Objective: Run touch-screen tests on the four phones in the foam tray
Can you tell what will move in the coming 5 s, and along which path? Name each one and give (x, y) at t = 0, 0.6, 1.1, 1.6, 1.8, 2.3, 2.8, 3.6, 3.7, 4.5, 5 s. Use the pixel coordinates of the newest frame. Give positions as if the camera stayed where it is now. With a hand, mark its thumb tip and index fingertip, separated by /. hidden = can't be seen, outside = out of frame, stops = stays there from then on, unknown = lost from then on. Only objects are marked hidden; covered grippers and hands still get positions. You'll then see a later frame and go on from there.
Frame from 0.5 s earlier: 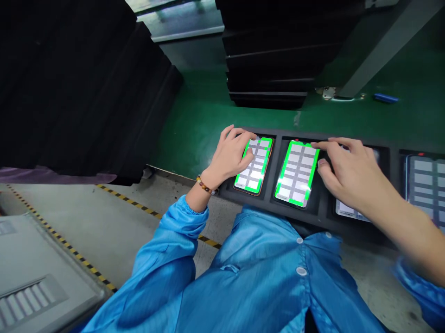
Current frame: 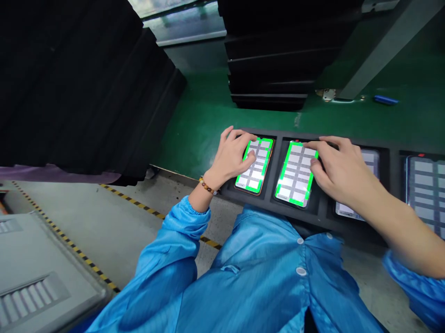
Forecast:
left hand: (252, 152)/(257, 143) (246, 186)/(255, 175) (244, 184)/(252, 174) (233, 181)/(242, 176) (234, 181)/(242, 175) (237, 184)/(247, 178) (230, 188)/(239, 181) (257, 191)/(268, 181) (252, 187)/(261, 177) (251, 203)/(262, 192) (245, 180)/(251, 166)
right hand: (314, 161)/(304, 147) (311, 200)/(297, 183) (313, 202)/(297, 187) (325, 215)/(304, 199) (327, 223)/(309, 207) (315, 212)/(300, 196) (321, 211)/(305, 195) (304, 197)/(290, 181) (317, 199)/(300, 183) (298, 200)/(285, 187) (301, 172)/(293, 159)

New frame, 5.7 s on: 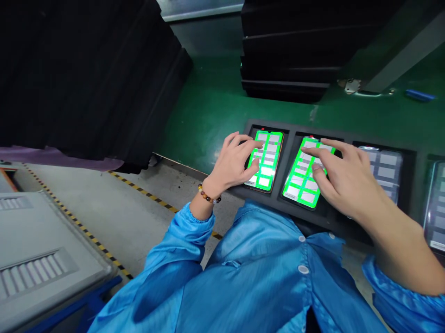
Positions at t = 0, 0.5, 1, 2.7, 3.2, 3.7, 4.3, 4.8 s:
left hand: (256, 160)/(263, 149) (266, 159)/(273, 148) (261, 168)/(267, 157) (244, 161)/(246, 149) (260, 148)/(261, 133) (337, 156)/(347, 142) (332, 180)/(343, 163) (319, 213)/(333, 197)
right hand: (315, 166)/(305, 153) (332, 168)/(320, 154) (318, 180)/(306, 164) unknown

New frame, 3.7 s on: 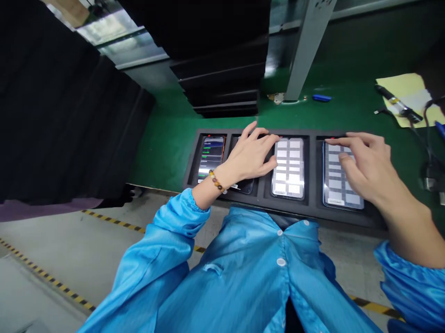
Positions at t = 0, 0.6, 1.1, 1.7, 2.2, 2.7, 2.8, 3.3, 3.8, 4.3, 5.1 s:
left hand: (273, 155)/(279, 143) (274, 176)/(280, 160) (268, 206)/(277, 189) (272, 214)/(280, 204) (293, 214)/(303, 205) (289, 191)/(306, 182) (290, 184)/(306, 174) (292, 155)/(307, 145) (291, 155)/(307, 143) (284, 153)/(296, 142) (272, 152)/(281, 144)
right hand: (341, 155)/(329, 143) (340, 174)/(328, 159) (345, 215)/(330, 197) (360, 229)/(341, 204) (385, 234)/(376, 204) (378, 200)/(361, 181) (376, 190)/(360, 172) (375, 156)/(359, 145) (374, 184)/(359, 168) (363, 152)/(352, 144) (361, 154)/(345, 145)

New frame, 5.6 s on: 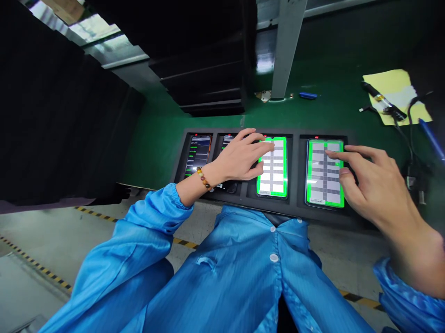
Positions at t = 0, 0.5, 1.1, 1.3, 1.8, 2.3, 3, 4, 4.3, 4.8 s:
left hand: (261, 163)/(273, 152) (258, 187)/(274, 174) (257, 211)/(274, 198) (250, 202)/(263, 189) (271, 202)/(282, 191) (275, 193)/(283, 179) (282, 186)/(290, 172) (275, 176)/(283, 163) (270, 175)/(277, 161) (292, 168)/(289, 154)
right hand: (342, 168)/(330, 154) (342, 199)/(328, 181) (344, 227)/(328, 209) (332, 216)/(318, 198) (352, 215)/(336, 196) (358, 200)/(342, 183) (357, 190)/(343, 174) (339, 162)/(327, 150) (341, 178)/(327, 165) (352, 166)/(340, 156)

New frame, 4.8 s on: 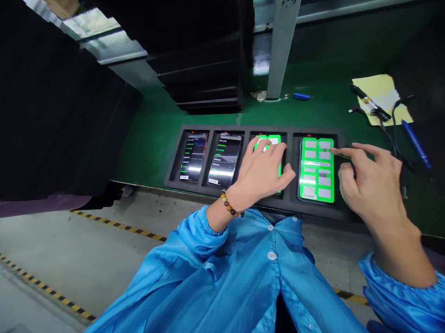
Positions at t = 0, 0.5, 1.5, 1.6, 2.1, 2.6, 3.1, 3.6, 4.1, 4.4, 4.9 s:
left hand: (286, 164)/(284, 151) (254, 164)/(262, 149) (175, 156)/(178, 147) (175, 156)/(179, 148) (185, 156)/(194, 149) (214, 159)/(222, 151) (189, 150)/(197, 146) (195, 152)/(200, 144) (220, 156)/(229, 149) (225, 155)/(232, 146) (226, 155)/(233, 149)
right hand: (341, 162)/(331, 153) (328, 178)/(315, 165) (346, 179)/(358, 158) (345, 176)/(353, 156) (338, 171)/(333, 153) (294, 166)/(282, 156) (337, 165)/(325, 152) (320, 156)/(309, 144) (313, 158)/(300, 147) (341, 162)/(330, 151) (346, 161)/(333, 148)

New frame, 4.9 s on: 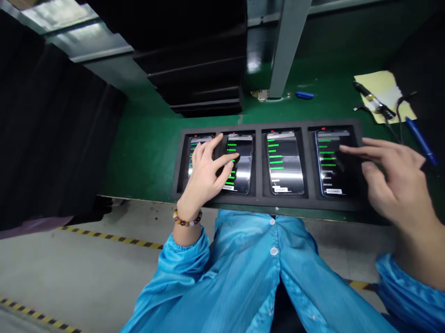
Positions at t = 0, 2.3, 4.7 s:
left hand: (232, 161)/(239, 153) (192, 165)/(192, 150) (203, 161)/(186, 139)
right hand: (364, 164)/(347, 150) (355, 179)/(343, 157) unknown

